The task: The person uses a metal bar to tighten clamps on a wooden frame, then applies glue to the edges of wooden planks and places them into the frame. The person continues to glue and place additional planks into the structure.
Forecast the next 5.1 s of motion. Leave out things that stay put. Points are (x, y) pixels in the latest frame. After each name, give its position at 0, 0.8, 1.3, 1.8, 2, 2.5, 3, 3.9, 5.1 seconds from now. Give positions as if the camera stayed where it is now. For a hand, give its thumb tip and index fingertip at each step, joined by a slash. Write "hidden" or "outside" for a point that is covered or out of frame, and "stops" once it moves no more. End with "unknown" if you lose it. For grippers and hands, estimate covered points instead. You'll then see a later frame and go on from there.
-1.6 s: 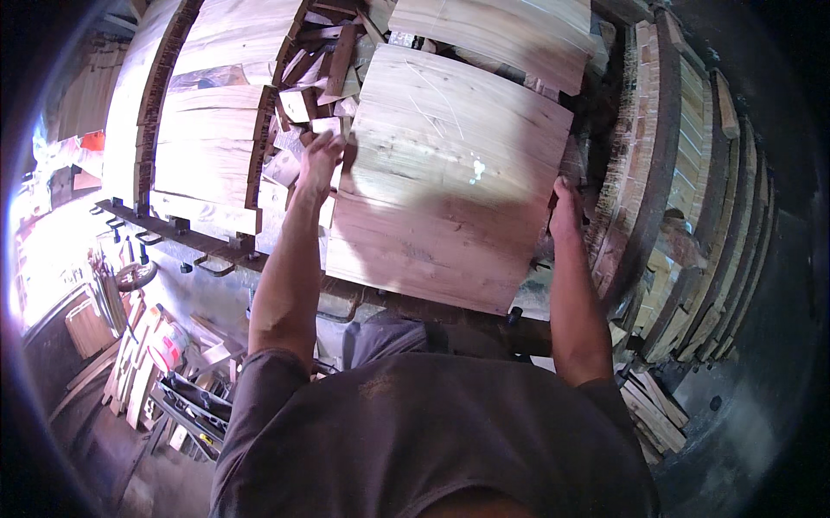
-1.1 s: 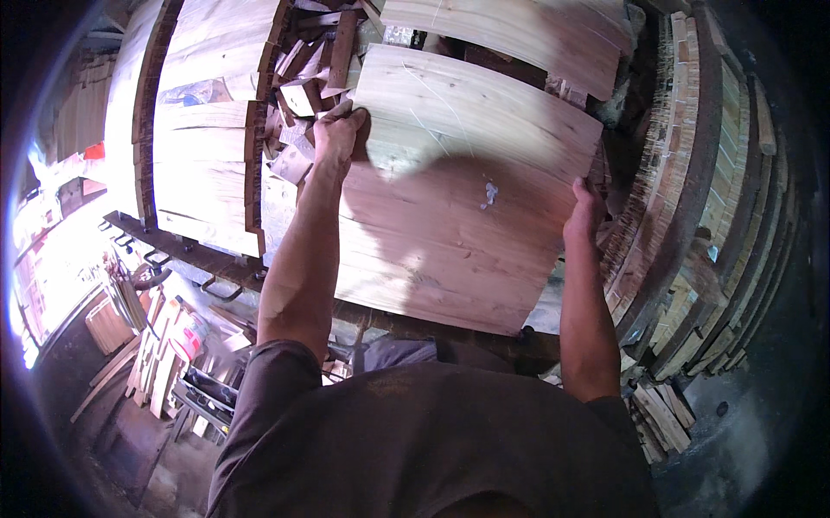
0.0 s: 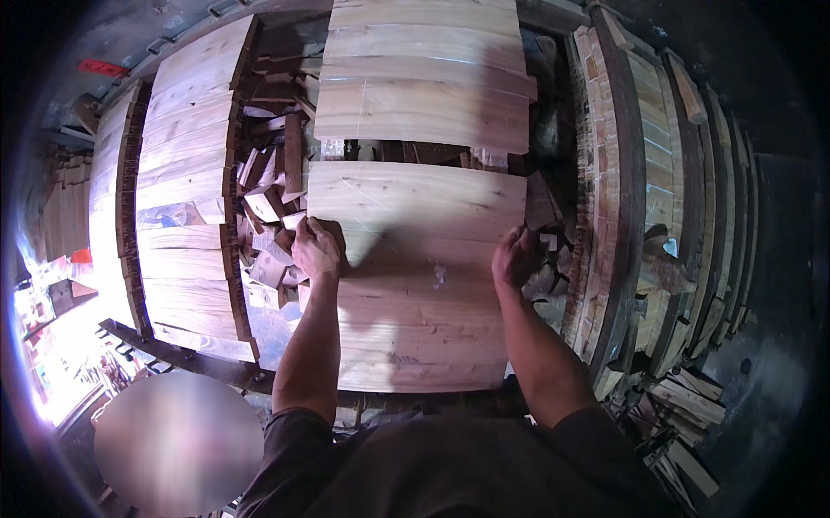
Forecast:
wooden plank with white spot: (418, 259) (413, 267) (413, 267) (413, 267) (413, 267) (409, 274) (402, 271) (392, 298) (392, 298)
long pale wooden plank with knot: (415, 368) (415, 368) (415, 368) (415, 368) (415, 368) (415, 368) (415, 368) (415, 358) (386, 402)
left hand: (312, 218)/(305, 217) (308, 218)/(306, 208) (319, 209)/(314, 196) (316, 203)/(316, 196) (302, 254)/(300, 242) (317, 290)/(321, 281) (310, 272)/(316, 262) (325, 343)/(324, 327) (249, 380)/(264, 363)
right hand: (517, 229)/(518, 233) (517, 224)/(517, 224) (527, 207)/(525, 205) (533, 201)/(529, 200) (533, 234)/(531, 225) (515, 273)/(514, 265) (513, 258)/(513, 250) (509, 314)/(509, 305) (560, 334)/(547, 327)

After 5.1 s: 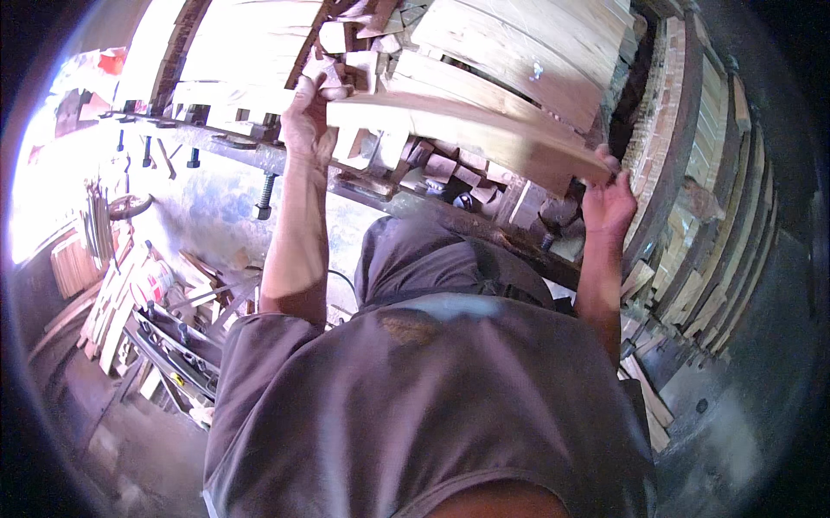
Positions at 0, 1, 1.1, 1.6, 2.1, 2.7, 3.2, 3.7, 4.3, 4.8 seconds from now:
wooden plank with white spot: (511, 60) (511, 60) (511, 60) (511, 60) (511, 60) (511, 60) (511, 60) (511, 60) (529, 44) (521, 54)
long pale wooden plank with knot: (469, 132) (441, 91) (446, 98) (536, 126) (509, 94) (516, 67) (501, 89) (495, 109) (495, 109) (499, 92)
left hand: (306, 77)/(333, 69) (193, 101)/(199, 73) (197, 106)/(200, 76) (250, 99)/(274, 72) (386, 85)/(393, 76) (437, 22)/(424, 13) (420, 44)/(414, 42) (428, 9)/(413, 2) (415, 30)/(413, 28) (424, 55)/(419, 42)
right hand: (624, 174)/(614, 162) (650, 106)/(642, 95) (654, 92)/(642, 82) (666, 96)/(654, 88) (587, 119)/(574, 109) (597, 115)/(591, 116) (580, 131)/(578, 131) (594, 106)/(598, 109) (591, 120)/(588, 121) (585, 135)/(596, 130)

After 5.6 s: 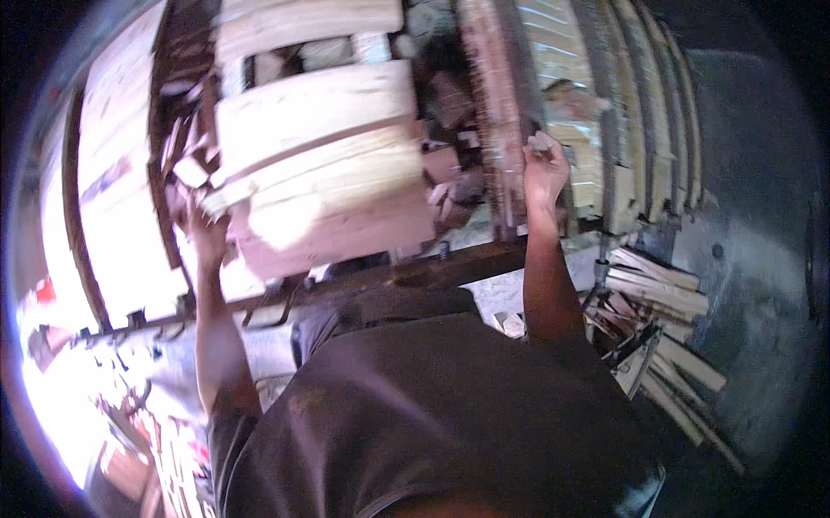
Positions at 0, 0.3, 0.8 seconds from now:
wooden mallet: (573, 101) (573, 101) (590, 106)
left hand: (224, 214)/(198, 189) (225, 252)/(208, 233) (259, 298)/(241, 284)
right hand: (529, 144)/(537, 134) (588, 126)/(604, 124) (608, 99)/(617, 97)

